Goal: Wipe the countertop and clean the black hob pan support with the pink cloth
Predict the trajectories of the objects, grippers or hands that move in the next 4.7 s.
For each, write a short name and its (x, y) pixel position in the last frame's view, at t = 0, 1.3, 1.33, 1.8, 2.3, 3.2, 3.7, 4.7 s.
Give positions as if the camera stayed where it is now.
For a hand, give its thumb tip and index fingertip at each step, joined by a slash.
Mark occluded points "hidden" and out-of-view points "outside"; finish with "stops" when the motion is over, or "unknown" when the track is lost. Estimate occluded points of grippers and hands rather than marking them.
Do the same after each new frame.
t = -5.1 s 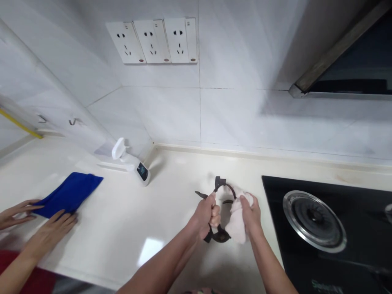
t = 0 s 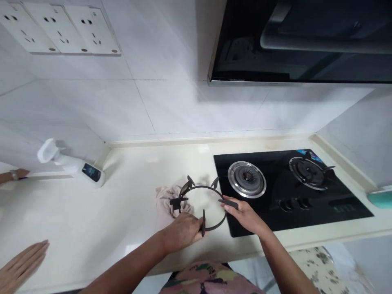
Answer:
black hob pan support: (202, 207) (286, 185) (287, 184) (288, 182) (284, 180) stops
pink cloth: (170, 205) (170, 205) (170, 205) (174, 206) (171, 202) (198, 207) (204, 195) (188, 192)
left hand: (207, 234)/(203, 231) (169, 223)/(167, 214) (170, 221)/(167, 213) (180, 218)/(170, 205) (178, 208)/(171, 204) unknown

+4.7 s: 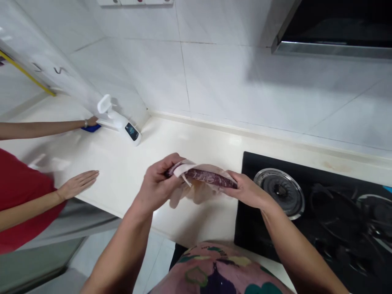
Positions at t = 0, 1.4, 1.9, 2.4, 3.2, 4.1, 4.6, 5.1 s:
pink cloth: (200, 179) (208, 187) (217, 173) (294, 159) (307, 169) (218, 157) (239, 155) (217, 166)
left hand: (192, 174)/(190, 171) (196, 182)/(192, 171) (208, 175)/(201, 175) (216, 191)/(219, 185) (189, 193)/(187, 194) (192, 198)/(192, 200) (168, 208)/(173, 204) (150, 193)/(153, 187)
right hand: (222, 188)/(220, 184) (219, 183)/(218, 181) (228, 169)/(228, 172) (311, 157)/(321, 156) (300, 168)/(312, 164) (211, 169)/(213, 161) (240, 162)/(239, 148) (210, 172)/(210, 169)

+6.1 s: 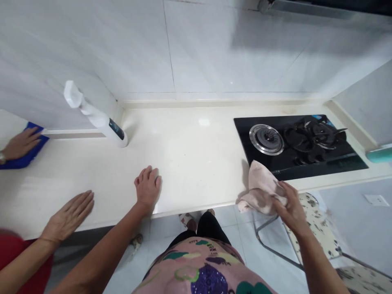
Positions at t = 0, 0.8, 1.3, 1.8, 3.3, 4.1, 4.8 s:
pink cloth: (262, 191) (227, 182) (226, 144) (191, 124) (170, 213) (176, 206) (288, 232)
right hand: (273, 199)/(276, 185) (231, 174)/(234, 169) (221, 135)/(225, 132) (183, 119)/(187, 115) (167, 225)/(161, 222) (165, 224)/(159, 218) (297, 228)/(304, 226)

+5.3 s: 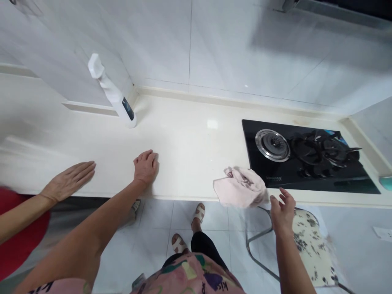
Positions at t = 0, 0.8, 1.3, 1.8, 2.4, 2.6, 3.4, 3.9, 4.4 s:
pink cloth: (241, 188) (231, 138) (197, 113) (178, 165) (159, 132) (147, 167) (172, 181) (188, 190) (209, 110)
left hand: (155, 161)/(157, 155) (153, 162)/(155, 156) (153, 162)/(155, 155) (153, 161)/(153, 152) (152, 161)/(148, 151) (141, 165)/(137, 157) (140, 186)/(131, 177) (147, 175)/(141, 167) (145, 175)/(141, 168)
right hand: (268, 194)/(276, 187) (226, 138)/(230, 133) (194, 114)/(197, 110) (180, 175)/(175, 170) (158, 138)/(158, 132) (143, 179)/(137, 165) unknown

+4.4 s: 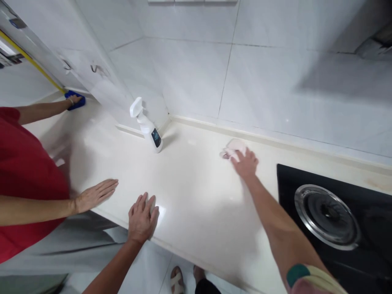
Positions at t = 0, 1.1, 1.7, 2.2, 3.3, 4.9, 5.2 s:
pink cloth: (236, 151) (266, 253) hidden hidden (250, 235) stops
white spray bottle: (148, 128) (148, 128) (145, 131) (156, 148) (197, 213) (196, 214) (179, 206)
left hand: (155, 208)/(155, 197) (155, 208)/(154, 198) (150, 151)/(138, 143) (163, 156)/(156, 150) (201, 237)/(204, 202) (197, 248)/(202, 219) (190, 234)/(190, 209)
right hand: (233, 160)/(237, 153) (265, 265)/(266, 255) unknown

